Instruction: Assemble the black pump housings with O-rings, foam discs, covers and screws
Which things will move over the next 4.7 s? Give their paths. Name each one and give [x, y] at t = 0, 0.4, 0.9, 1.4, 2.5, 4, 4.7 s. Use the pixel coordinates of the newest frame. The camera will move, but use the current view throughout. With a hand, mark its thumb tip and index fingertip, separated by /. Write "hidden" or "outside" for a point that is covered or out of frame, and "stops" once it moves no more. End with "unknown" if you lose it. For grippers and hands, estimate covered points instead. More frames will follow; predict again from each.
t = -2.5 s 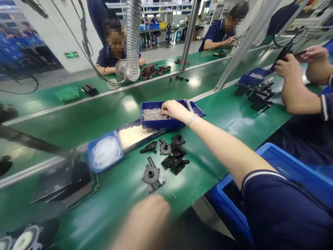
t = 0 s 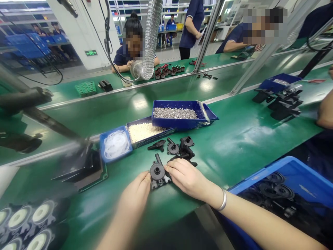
assembled black pump housing: [158, 173] [158, 172] [157, 171] [154, 184] hidden [156, 185] [156, 185]
small silver screw: hidden [149, 174] [149, 173] [146, 187] hidden hidden hidden
left hand: [147, 181]/[151, 175] [154, 186]/[147, 167] [155, 188]/[148, 170] [150, 201]/[147, 185] [172, 115]/[168, 115] [153, 169]/[153, 171] [148, 183]/[156, 173]
right hand: [172, 175]/[163, 168] [166, 182]/[160, 161] [160, 183]/[152, 166] [161, 194]/[153, 177] [182, 110]/[183, 111] [171, 170]/[173, 171] [167, 184]/[170, 186]

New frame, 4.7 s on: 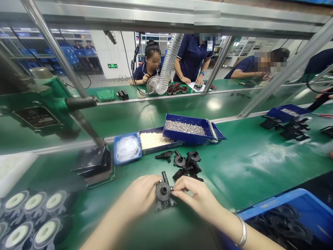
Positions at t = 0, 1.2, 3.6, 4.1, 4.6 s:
assembled black pump housing: [163, 192] [162, 193] [279, 126] hidden hidden
left hand: [156, 189]/[164, 180] [163, 211]/[162, 181] unknown
right hand: [175, 192]/[177, 195] [176, 213]/[164, 204] [250, 139]/[254, 134] [205, 130]/[207, 130] unknown

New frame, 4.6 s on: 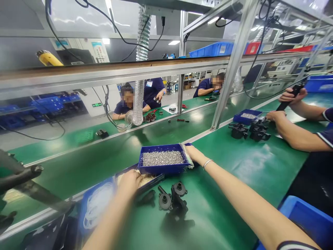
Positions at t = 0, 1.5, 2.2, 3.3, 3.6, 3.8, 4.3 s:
small white shaft pin: hidden outside outside [125, 249] outside [124, 249] [131, 213]
small cream washer: hidden outside outside [125, 245] [124, 245] [123, 245] [130, 213]
left hand: [141, 176]/[141, 181] outside outside outside/[120, 240] outside/[118, 241] outside/[119, 244] outside/[113, 234]

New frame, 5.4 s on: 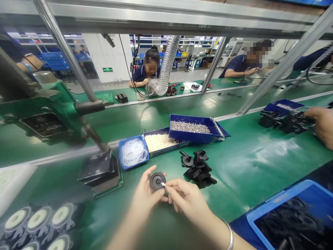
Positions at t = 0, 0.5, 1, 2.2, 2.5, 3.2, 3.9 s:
black pump cover with spout: [158, 182] [156, 182] [157, 181] [158, 183] [158, 183] [159, 181] [163, 204]
small white shaft pin: [164, 185] [164, 184] [164, 185] [164, 184] [163, 184] [161, 182] [158, 223]
left hand: [166, 187]/[155, 167] [164, 186]/[155, 169] [164, 184]/[156, 169] [164, 184]/[157, 169] [164, 185]/[157, 171] [158, 186]/[160, 171] [143, 217]/[154, 189]
right hand: [166, 188]/[164, 191] [166, 189]/[165, 193] [166, 186]/[165, 193] [167, 187]/[165, 190] [166, 187]/[164, 189] [165, 185]/[167, 193] [161, 198]/[151, 193]

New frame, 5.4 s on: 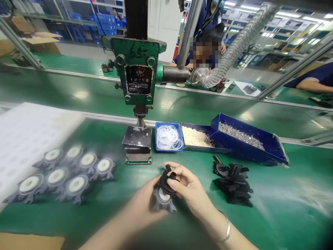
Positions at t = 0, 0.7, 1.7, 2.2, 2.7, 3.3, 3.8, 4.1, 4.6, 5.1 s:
black pump cover with spout: [168, 183] [167, 189] [141, 131] [143, 132] [140, 132] [151, 173] [203, 185] [209, 183] [217, 187] [227, 193]
black pump base with white rotor: [164, 197] [158, 200] [138, 143] [140, 144] [138, 146] [160, 197] hidden hidden hidden [228, 206]
metal press lever with red knob: [189, 31] hidden outside [250, 104] [212, 117] hidden outside stops
small silver screw: hidden hidden hidden hidden hidden hidden hidden hidden [253, 135] [217, 168]
left hand: [166, 210]/[163, 177] [166, 213]/[168, 188] [146, 146]/[140, 124] [149, 146]/[142, 125] [143, 147]/[140, 124] [161, 185]/[153, 161] [207, 202]/[211, 188] [211, 180]/[212, 173] [258, 139]/[255, 132] [221, 165]/[216, 163]
right hand: [170, 181]/[171, 179] [164, 195]/[171, 195] unknown

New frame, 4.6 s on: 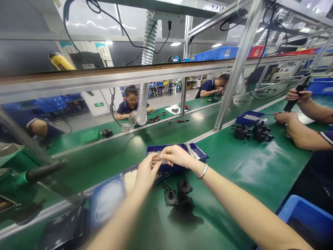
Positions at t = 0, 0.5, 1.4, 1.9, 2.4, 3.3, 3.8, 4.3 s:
small silver screw: [158, 160] [141, 211] hidden hidden hidden [144, 240] hidden hidden
left hand: [160, 162]/[159, 156] [141, 207]/[142, 204] [140, 247]/[145, 241] outside/[148, 234] outside/[146, 240] outside/[147, 229] outside/[146, 235] outside/[151, 235]
right hand: [159, 156]/[162, 160] [155, 198]/[159, 198] [167, 237]/[162, 235] [169, 244]/[160, 235] [169, 246]/[158, 235] [156, 248]/[146, 227] outside/[146, 227] [165, 156]/[167, 155]

